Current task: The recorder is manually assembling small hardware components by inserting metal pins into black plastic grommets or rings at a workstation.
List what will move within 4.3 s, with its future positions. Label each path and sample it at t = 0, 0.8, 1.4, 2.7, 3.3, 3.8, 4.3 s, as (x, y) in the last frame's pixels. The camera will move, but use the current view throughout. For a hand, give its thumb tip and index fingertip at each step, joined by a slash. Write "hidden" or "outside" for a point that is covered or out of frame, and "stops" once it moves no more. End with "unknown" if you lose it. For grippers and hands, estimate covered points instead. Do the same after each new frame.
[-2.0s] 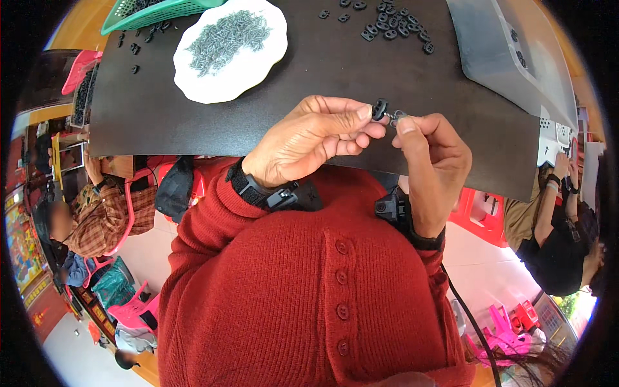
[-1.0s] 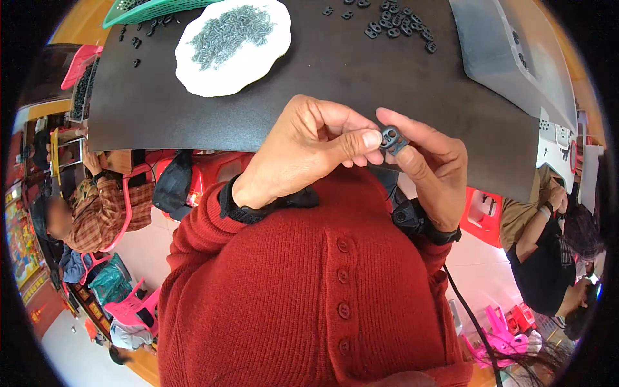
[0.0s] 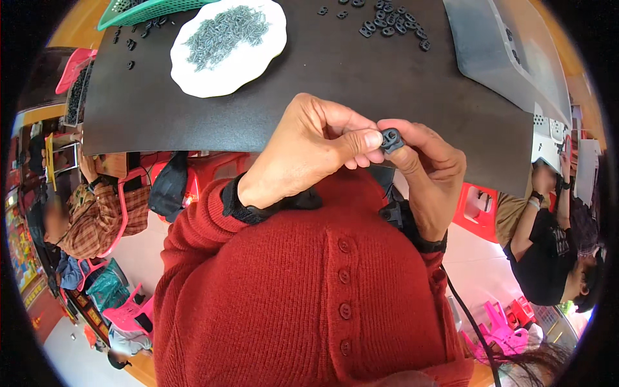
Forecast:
black plastic cord-lock housing: (425, 45) (425, 45) (425, 45) (425, 45) (405, 80) (389, 109) (375, 109)
left hand: (378, 144)/(380, 148) (369, 145)/(373, 148) (374, 146)/(378, 154) (388, 360)/(385, 325) (352, 117)/(365, 136) (376, 118)/(386, 109) (363, 117)/(374, 111)
right hand: (386, 157)/(382, 135) (387, 168)/(378, 127) (386, 160)/(381, 133) (454, 86)/(449, 71) (429, 78)/(431, 73) (397, 125)/(395, 108) (391, 129)/(387, 121)

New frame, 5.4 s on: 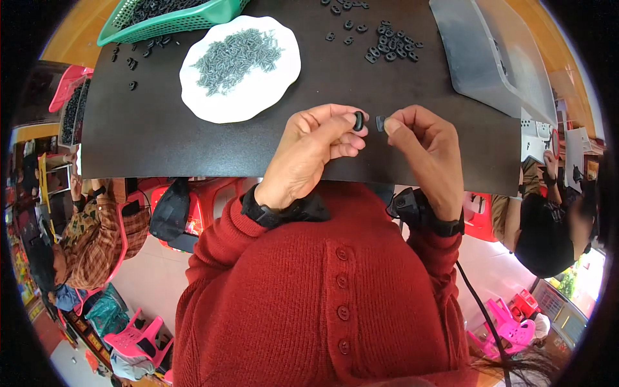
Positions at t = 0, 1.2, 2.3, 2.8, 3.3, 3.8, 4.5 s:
black plastic cord-lock housing: (358, 121) (369, 129) (373, 144) (372, 144) hidden hidden (304, 111)
black plastic cord-lock plunger: (380, 124) (377, 125) hidden (374, 148) (375, 144) (376, 141) (411, 123)
left hand: (346, 126)/(358, 126) (360, 132)/(368, 135) (359, 148)/(366, 155) (353, 144)/(360, 160) (354, 151)/(354, 162) (364, 150)/(366, 153) (307, 94)/(317, 98)
right hand: (391, 134)/(390, 142) (372, 146)/(371, 125) (377, 164)/(375, 144) (373, 164)/(371, 147) (366, 163)/(365, 148) (383, 153)/(384, 148) (420, 133)/(420, 137)

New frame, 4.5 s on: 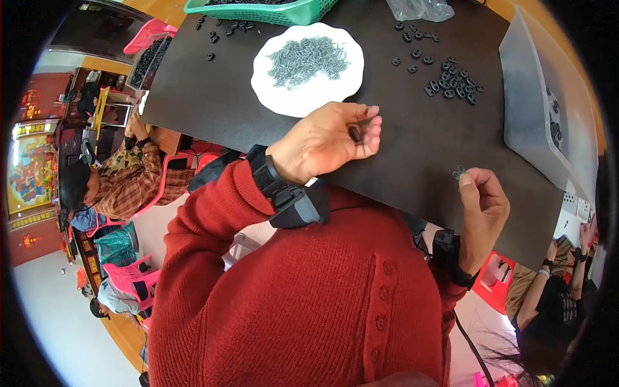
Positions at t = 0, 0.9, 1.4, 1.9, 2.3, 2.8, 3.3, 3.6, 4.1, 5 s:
black plastic cord-lock housing: (355, 134) hidden hidden hidden hidden (358, 138) (363, 145) (366, 149) (370, 155) (340, 129)
black plastic cord-lock plunger: (458, 173) (432, 173) (428, 167) (431, 165) (435, 164) (437, 170) stops
small metal spring: hidden hidden hidden hidden hidden (401, 141) (420, 169) (422, 173) (411, 157) (381, 133)
left hand: (365, 117)/(374, 124) (298, 78)/(296, 77) (281, 77)/(279, 75) (280, 77)/(281, 86) (291, 85)/(294, 102) (391, 141)/(390, 156) (410, 171)/(401, 186) (413, 172)/(403, 192) (401, 160)/(403, 182) (372, 146)/(377, 147)
right hand: (464, 186)/(463, 190) (434, 189)/(434, 194) (431, 184)/(431, 189) (434, 178)/(433, 184) (439, 178)/(438, 184) (441, 175)/(443, 166) (424, 191)/(419, 187) (426, 191)/(422, 189) (414, 173)/(416, 171) (391, 147)/(390, 144)

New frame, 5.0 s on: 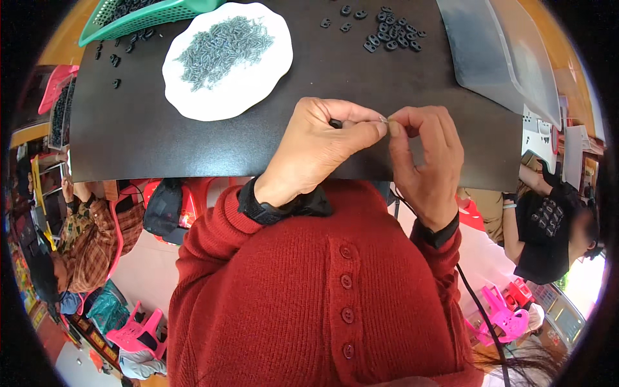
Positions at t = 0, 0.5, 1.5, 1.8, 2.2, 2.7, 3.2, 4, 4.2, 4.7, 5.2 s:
black plastic cord-lock housing: (336, 124) (323, 132) (359, 164) (379, 165) (403, 168) (429, 171) (398, 158) (391, 163) (393, 164) (396, 164) (396, 168)
black plastic cord-lock plunger: (396, 127) (396, 127) (396, 127) (396, 127) (396, 127) (396, 127) (402, 128) (406, 143) (404, 143) (399, 145) (395, 150)
small metal spring: (385, 121) (390, 134) (400, 161) (428, 169) (460, 173) (462, 178) (434, 157) (432, 164) (434, 166) (434, 166) hidden
small metal spring: hidden (402, 106) (425, 73) hidden hidden hidden hidden hidden hidden hidden hidden
left hand: (380, 137)/(382, 135) (346, 140)/(349, 148) (395, 169)/(395, 183) (421, 172)/(416, 192) (459, 175)/(448, 197) (454, 184)/(450, 188) (430, 166)/(424, 170) (424, 177)/(418, 177) (425, 179)/(420, 178) (428, 179)/(421, 179) (427, 182)/(418, 184)
right hand: (398, 134)/(400, 131) (413, 111)/(416, 114) (403, 181)/(401, 170) (429, 185)/(425, 178) (460, 187)/(458, 183) (465, 190)/(467, 188) (450, 160)/(451, 147) (455, 179)/(453, 169) (453, 179)/(452, 171) (448, 178)/(446, 171) (441, 182)/(438, 177)

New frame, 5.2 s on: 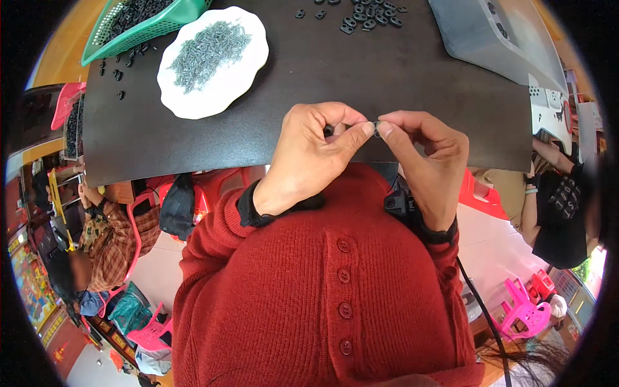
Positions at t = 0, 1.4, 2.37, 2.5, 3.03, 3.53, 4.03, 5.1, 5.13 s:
black plastic cord-lock housing: (328, 131) (324, 73) (262, 97) (266, 106) (273, 119) (281, 106) (290, 111) (296, 104) (297, 105)
black plastic cord-lock plunger: (378, 129) hidden (371, 98) (371, 101) (358, 102) (358, 101) (361, 107) (356, 104) (356, 105)
small metal spring: hidden hidden (311, 104) (305, 111) (284, 117) (288, 108) (298, 117) hidden hidden
left hand: (368, 142)/(362, 147) (314, 75)/(338, 68) (241, 118)/(272, 96) (245, 133)/(264, 107) (254, 145)/(264, 122) (260, 127)/(270, 110) (270, 131)/(280, 117) (280, 130)/(294, 106) (281, 131)/(295, 108)

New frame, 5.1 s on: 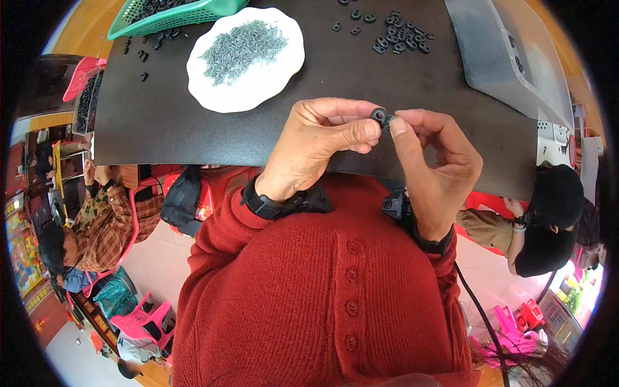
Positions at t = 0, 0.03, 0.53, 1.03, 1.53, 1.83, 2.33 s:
black plastic cord-lock housing: (378, 117) (380, 118) (365, 129) (355, 136) (356, 146) (358, 150) (367, 140)
black plastic cord-lock plunger: (390, 123) (389, 123) (371, 138) (360, 145) (362, 154) (362, 157) (371, 148)
left hand: (364, 135)/(374, 118) (366, 136)/(375, 120) (347, 144)/(361, 132) (332, 146)/(347, 141) (339, 157)/(348, 155) (344, 160)/(352, 158) (353, 151)/(361, 150)
right hand: (398, 136)/(401, 127) (396, 136)/(400, 127) (369, 151)/(363, 120) (354, 158)/(349, 125) (354, 165)/(348, 141) (354, 167)/(349, 149) (365, 156)/(364, 133)

